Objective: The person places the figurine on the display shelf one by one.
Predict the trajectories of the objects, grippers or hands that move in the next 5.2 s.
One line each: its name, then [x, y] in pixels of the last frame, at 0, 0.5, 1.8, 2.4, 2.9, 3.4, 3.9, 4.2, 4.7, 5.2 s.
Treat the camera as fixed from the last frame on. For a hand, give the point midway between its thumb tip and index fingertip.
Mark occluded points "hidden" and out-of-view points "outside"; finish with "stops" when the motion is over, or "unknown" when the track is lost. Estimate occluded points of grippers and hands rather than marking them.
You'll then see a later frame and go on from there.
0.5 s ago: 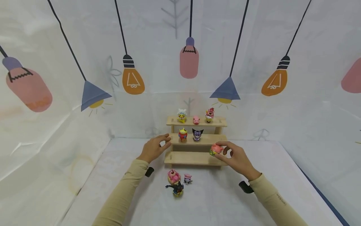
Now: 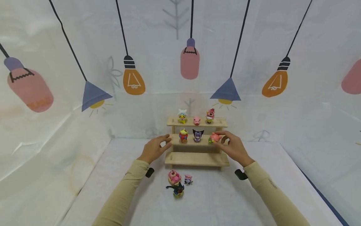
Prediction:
left hand: [171, 144] [171, 144] [171, 144] [171, 146] [168, 158] [169, 162] stops
right hand: [216, 139] [214, 138] [214, 135] [220, 138] [224, 153] [209, 165] [194, 176] [190, 179] stops

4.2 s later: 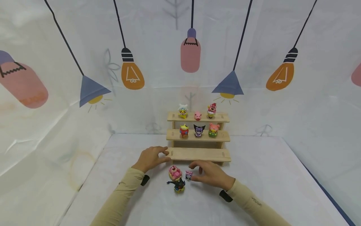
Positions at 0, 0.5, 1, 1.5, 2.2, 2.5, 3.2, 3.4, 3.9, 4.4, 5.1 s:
small pink and white figurine: [189, 175] [189, 174] [190, 174] [197, 172] [186, 154] [183, 151] stops
right hand: [190, 175] [188, 177] [190, 177] [196, 175] [186, 155] [183, 152] [180, 152] [180, 152] [180, 152] [185, 152] [184, 183]

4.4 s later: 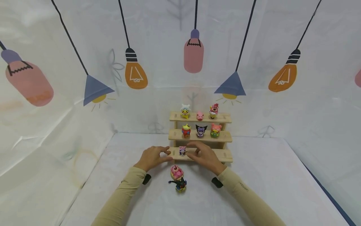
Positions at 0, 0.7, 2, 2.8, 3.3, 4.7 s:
black and yellow figurine: [180, 185] [180, 185] [182, 186] [195, 186] [202, 170] [199, 152]
right hand: [187, 152] [185, 183] [181, 191] [196, 190] [202, 174] [199, 154]

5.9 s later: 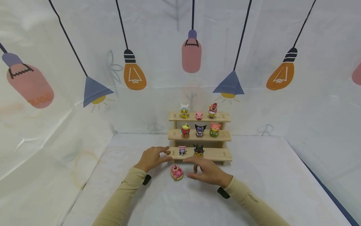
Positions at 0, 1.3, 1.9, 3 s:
pink bear figurine on a round base: [177, 173] [178, 175] [184, 180] [213, 159]
right hand: [186, 171] [177, 176] [184, 182] [215, 161]

